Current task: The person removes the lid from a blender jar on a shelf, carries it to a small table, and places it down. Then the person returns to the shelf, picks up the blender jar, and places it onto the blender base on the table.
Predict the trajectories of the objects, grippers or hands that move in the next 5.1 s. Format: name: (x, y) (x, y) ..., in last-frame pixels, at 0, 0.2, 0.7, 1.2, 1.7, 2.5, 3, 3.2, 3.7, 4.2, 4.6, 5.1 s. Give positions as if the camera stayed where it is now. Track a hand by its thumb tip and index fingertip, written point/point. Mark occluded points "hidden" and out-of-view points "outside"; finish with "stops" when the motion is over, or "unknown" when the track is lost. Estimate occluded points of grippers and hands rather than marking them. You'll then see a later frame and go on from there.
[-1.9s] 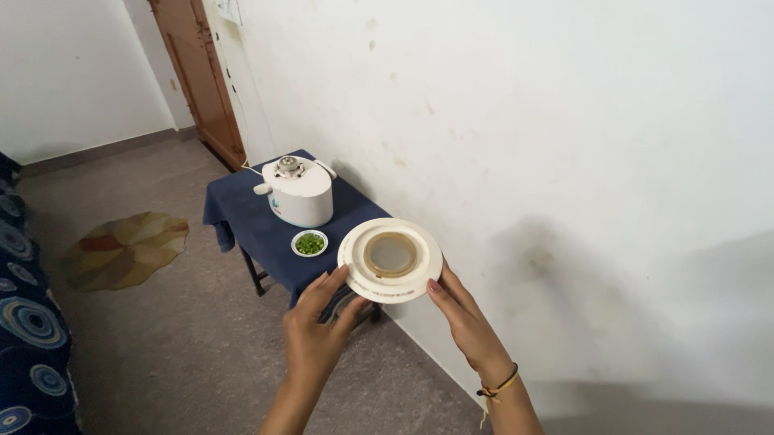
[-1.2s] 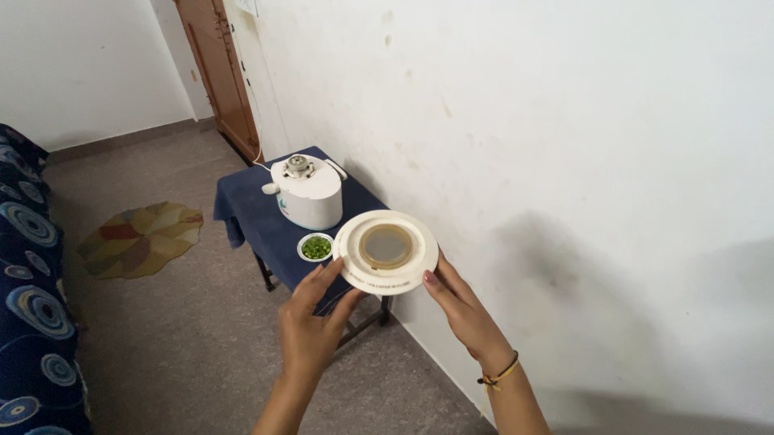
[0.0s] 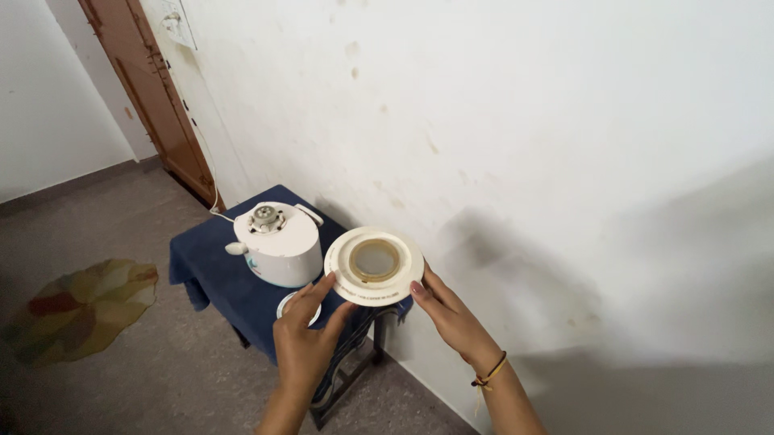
round white blender lid: (374, 265) (374, 253) (378, 228) (380, 216) (374, 215) (364, 227) (364, 235) (364, 236) (361, 244) (358, 251) (355, 256) (356, 260)
left hand: (352, 305)/(331, 276) (354, 291)/(334, 264) (362, 261)/(343, 239) (369, 248)/(350, 226) (363, 244)/(344, 224) (351, 253)/(336, 235) (352, 261)/(338, 242) (351, 262)/(338, 243) (349, 265)/(337, 249) (342, 271)/(335, 254) (338, 276)/(332, 259) (341, 277)/(336, 261)
right hand: (413, 283)/(413, 255) (412, 269)/(412, 246) (414, 238)/(410, 221) (416, 223)/(410, 207) (406, 221)/(400, 207) (392, 236)/(393, 223) (389, 242)/(391, 229) (387, 244)/(388, 231) (384, 252)/(387, 241) (379, 261)/(382, 250) (375, 264)/(379, 255) (376, 270)/(381, 262)

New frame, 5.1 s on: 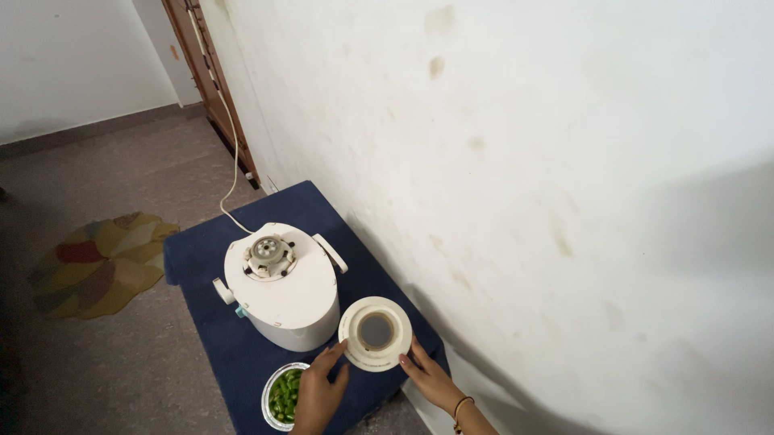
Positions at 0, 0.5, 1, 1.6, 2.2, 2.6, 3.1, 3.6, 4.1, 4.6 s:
round white blender lid: (375, 334) (376, 335) (378, 347) (378, 346) (377, 347) (377, 349) (377, 350) stops
left hand: (347, 365)/(345, 339) (349, 368)/(346, 342) (351, 383)/(349, 352) (356, 386)/(352, 350) (354, 390)/(351, 353) (356, 394)/(351, 356) (361, 399)/(351, 357) (370, 406)/(351, 356) stops
right hand: (401, 355)/(410, 332) (400, 356)/(409, 331) (401, 370)/(410, 346) (400, 368)/(411, 347) (398, 369)/(409, 348) (396, 371)/(405, 349) (397, 371)/(406, 349) (396, 369)/(410, 346) (400, 373)/(415, 346) (402, 382)/(416, 350)

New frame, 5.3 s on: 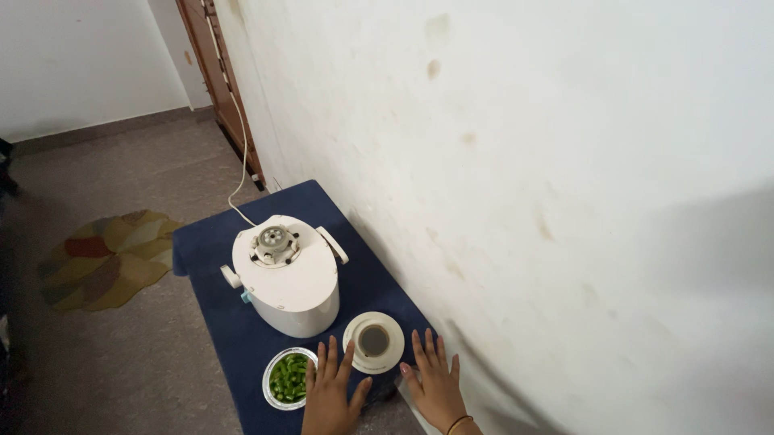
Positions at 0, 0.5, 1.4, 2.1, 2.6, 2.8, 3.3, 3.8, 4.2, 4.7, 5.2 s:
left hand: (367, 378)/(349, 339) (368, 375)/(345, 334) (379, 387)/(349, 337) (395, 351)/(366, 299) (411, 324)/(389, 270) (419, 327)/(401, 269) (471, 354)/(457, 289) (544, 411)/(539, 339) outside/(609, 375) outside/(711, 420) outside
right hand: (404, 368)/(417, 335) (409, 365)/(424, 323) (429, 376)/(444, 322) (451, 352)/(468, 298) (466, 334)/(493, 285) (476, 340)/(511, 291) (540, 382)/(590, 338) outside/(706, 432) outside outside outside

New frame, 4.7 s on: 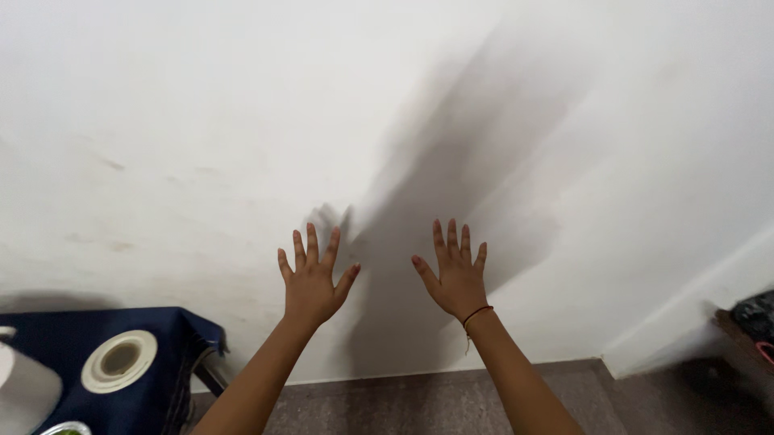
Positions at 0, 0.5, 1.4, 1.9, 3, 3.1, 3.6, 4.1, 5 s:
left hand: (358, 268)/(335, 230) (407, 262)/(388, 222) (533, 306)/(526, 255) (649, 363)/(651, 303) outside outside unknown
right hand: (415, 261)/(438, 221) (473, 262)/(501, 225) (618, 335)/(675, 307) outside outside unknown

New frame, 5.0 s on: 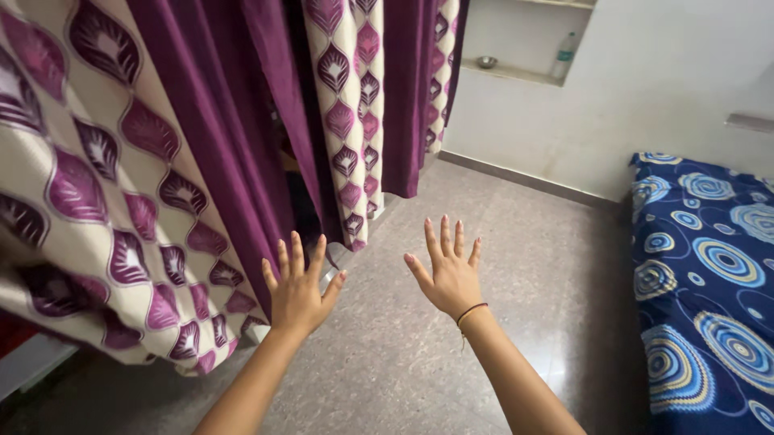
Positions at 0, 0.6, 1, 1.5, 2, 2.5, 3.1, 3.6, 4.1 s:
left hand: (343, 275)/(321, 236) (350, 239)/(337, 204) (349, 228)/(338, 193) (366, 207)/(357, 173) (379, 185)/(370, 155) (387, 173)/(379, 143) (393, 152)/(388, 125) (398, 140)/(393, 116) (408, 132)/(405, 109)
right hand: (408, 260)/(430, 220) (408, 236)/(434, 205) (408, 229)/(435, 199) (416, 205)/(440, 177) (427, 186)/(453, 161) (428, 178)/(453, 154) (433, 156)/(457, 135) (437, 148)/(460, 127) (441, 137)/(464, 117)

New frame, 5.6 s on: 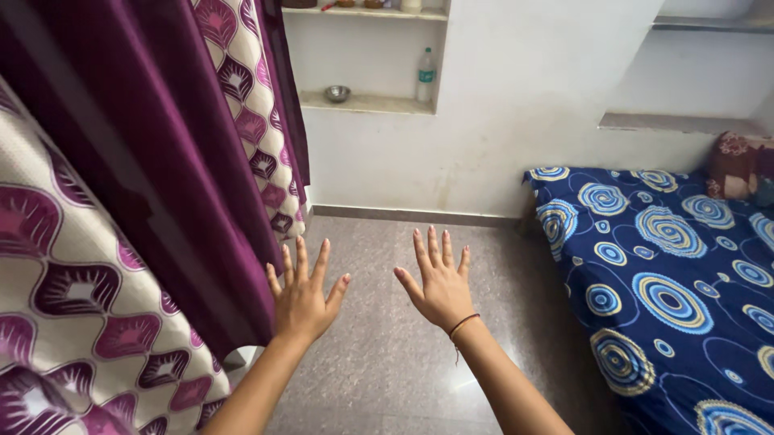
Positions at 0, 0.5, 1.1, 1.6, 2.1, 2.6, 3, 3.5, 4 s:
left hand: (347, 279)/(325, 241) (338, 238)/(319, 205) (334, 204)/(317, 177) (338, 187)/(323, 161) (341, 163)/(326, 141) (339, 139)/(326, 120) (337, 116)/(326, 99) (335, 93)/(324, 76) (333, 81)/(324, 65)
right hand: (398, 273)/(418, 232) (383, 233)/(402, 198) (374, 200)/(391, 171) (373, 182)/(390, 156) (375, 157)/(388, 133) (372, 133)/(384, 111) (361, 112)/(373, 92) unknown

